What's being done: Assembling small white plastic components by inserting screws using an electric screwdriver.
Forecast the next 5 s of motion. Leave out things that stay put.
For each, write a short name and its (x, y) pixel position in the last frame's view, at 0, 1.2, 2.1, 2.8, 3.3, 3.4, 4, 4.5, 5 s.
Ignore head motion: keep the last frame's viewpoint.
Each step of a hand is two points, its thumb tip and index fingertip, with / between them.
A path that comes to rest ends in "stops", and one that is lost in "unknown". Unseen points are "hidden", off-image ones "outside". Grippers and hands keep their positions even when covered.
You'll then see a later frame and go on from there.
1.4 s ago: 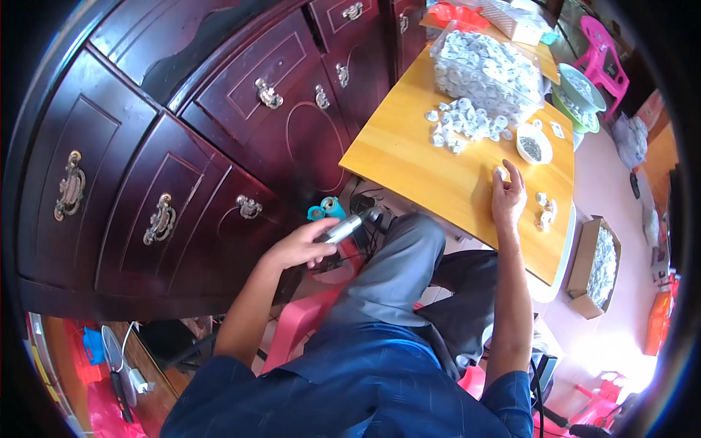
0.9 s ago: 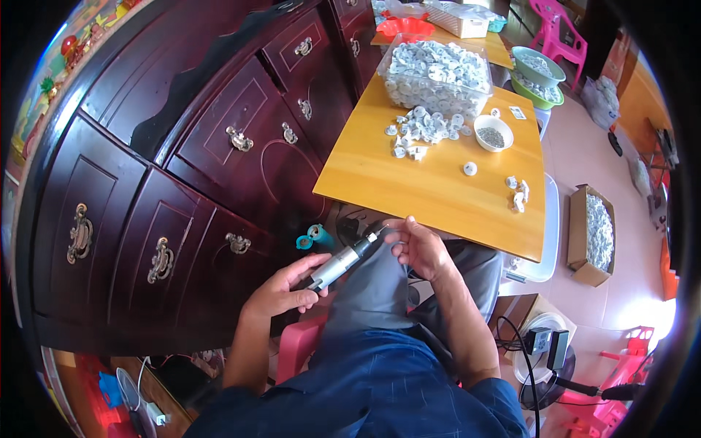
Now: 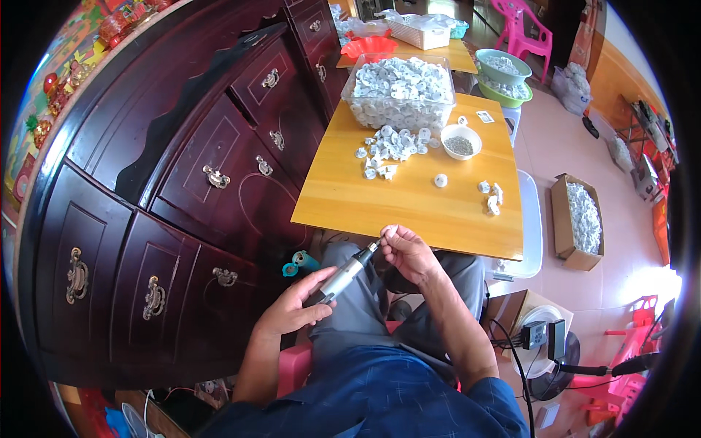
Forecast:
silver electric screwdriver: (344, 277) (372, 268) (373, 218) (404, 201) stops
left hand: (332, 311)/(335, 272) (362, 286)/(368, 269) (371, 236)/(370, 219) (397, 213)/(403, 204) (404, 220)/(408, 208) (403, 220)/(408, 209) (404, 220)/(408, 210) (404, 218)/(407, 211) (399, 214)/(409, 207)
right hand: (388, 229)/(384, 233) (407, 216)/(406, 228) (441, 190)/(445, 174) (448, 182)/(445, 177) (444, 183)/(446, 175) (443, 183)/(444, 176) (442, 185)/(443, 178) (441, 186)/(442, 176) (449, 182)/(450, 178)

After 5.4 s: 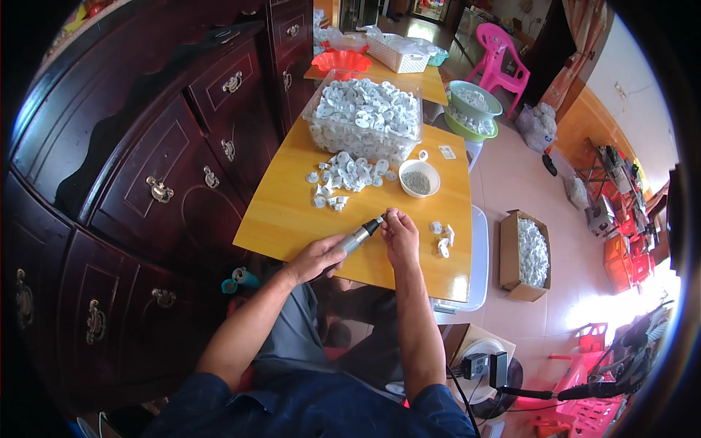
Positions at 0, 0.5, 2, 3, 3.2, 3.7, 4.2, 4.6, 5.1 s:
right hand: (392, 210)/(387, 209) (398, 208)/(396, 208) (394, 218)/(402, 207) (392, 217)/(395, 209) stops

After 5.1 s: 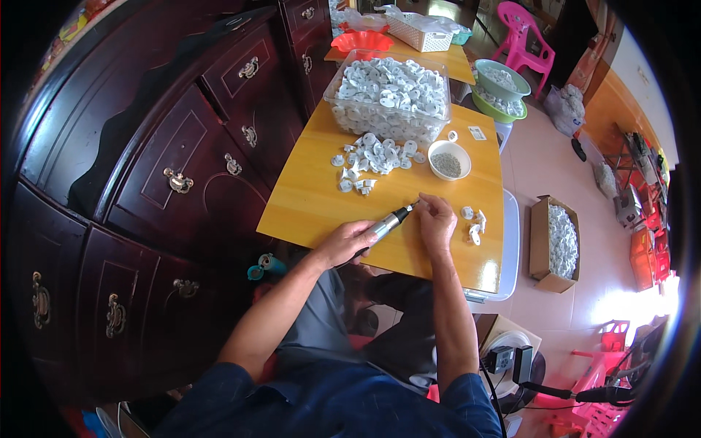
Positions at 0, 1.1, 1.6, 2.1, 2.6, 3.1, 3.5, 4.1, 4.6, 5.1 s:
silver electric screwdriver: (384, 226) (344, 194) (329, 163) (340, 176) (364, 235) (376, 227) stops
left hand: (377, 234)/(384, 232) (344, 208)/(333, 187) (332, 177)/(321, 162) (342, 195)/(332, 171) (354, 255)/(362, 224) (369, 247)/(374, 223) stops
right hand: (421, 206)/(423, 196) (468, 186)/(467, 177) (451, 155)/(447, 151) (441, 167)/(441, 164) (445, 153)/(443, 151) (443, 201)/(444, 197) (435, 202)/(435, 197) (421, 200)/(423, 197) (425, 204)/(426, 201) (428, 205)/(430, 202)

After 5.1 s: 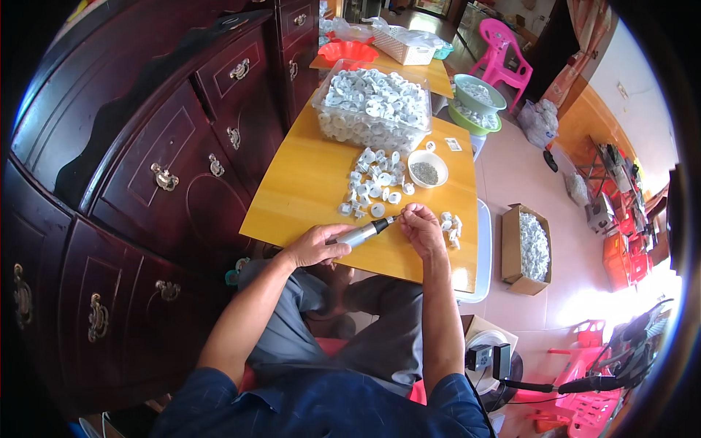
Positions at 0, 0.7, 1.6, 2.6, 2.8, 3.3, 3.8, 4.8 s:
small white plastic component: (394, 198) (393, 198) (402, 213) (403, 213) (404, 214) (406, 216) (437, 216) hidden
right hand: (407, 211)/(408, 208) (398, 203)/(399, 196) (398, 212)/(399, 209) (399, 212)/(402, 206) (398, 216)/(402, 208) (403, 219)/(404, 210) (433, 215)/(434, 211) (421, 177)/(425, 173)

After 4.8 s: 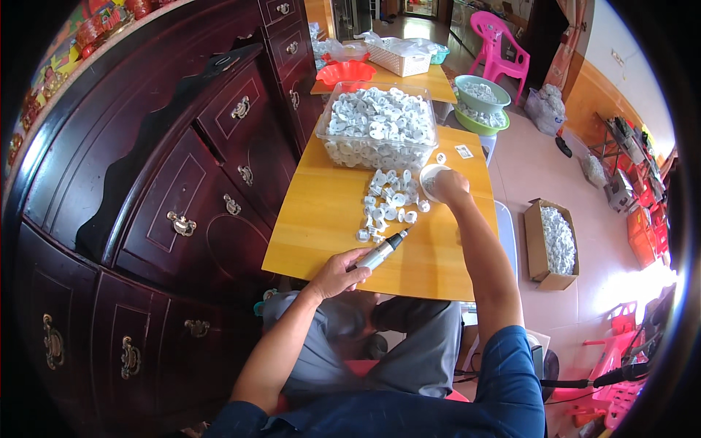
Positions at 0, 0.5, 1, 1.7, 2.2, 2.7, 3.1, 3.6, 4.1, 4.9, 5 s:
right hand: (436, 190)/(440, 185) (436, 181)/(437, 181) (434, 199)/(432, 197) (419, 218)/(417, 215) (417, 217)/(416, 213) (413, 214)/(420, 206) (416, 220)/(417, 217) (418, 218)/(418, 213) (412, 223)/(411, 213) stops

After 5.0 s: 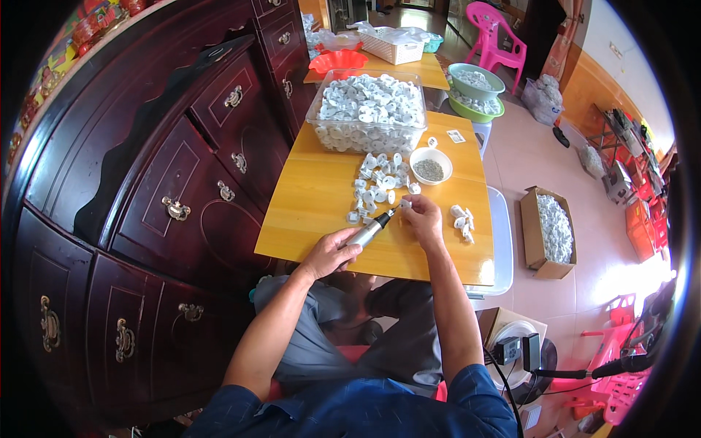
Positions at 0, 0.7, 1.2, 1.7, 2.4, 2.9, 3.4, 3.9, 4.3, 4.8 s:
small white plastic component: (405, 204) (407, 209) (430, 208) hidden hidden hidden hidden hidden hidden hidden
right hand: (403, 208)/(404, 200) (403, 211)/(404, 203) (423, 209)/(424, 204) (429, 167)/(431, 164) (427, 171)/(430, 167) (432, 168)/(427, 164) (430, 165)/(427, 164) (422, 168)/(424, 166) (407, 196)/(407, 192) (406, 199)/(406, 194)

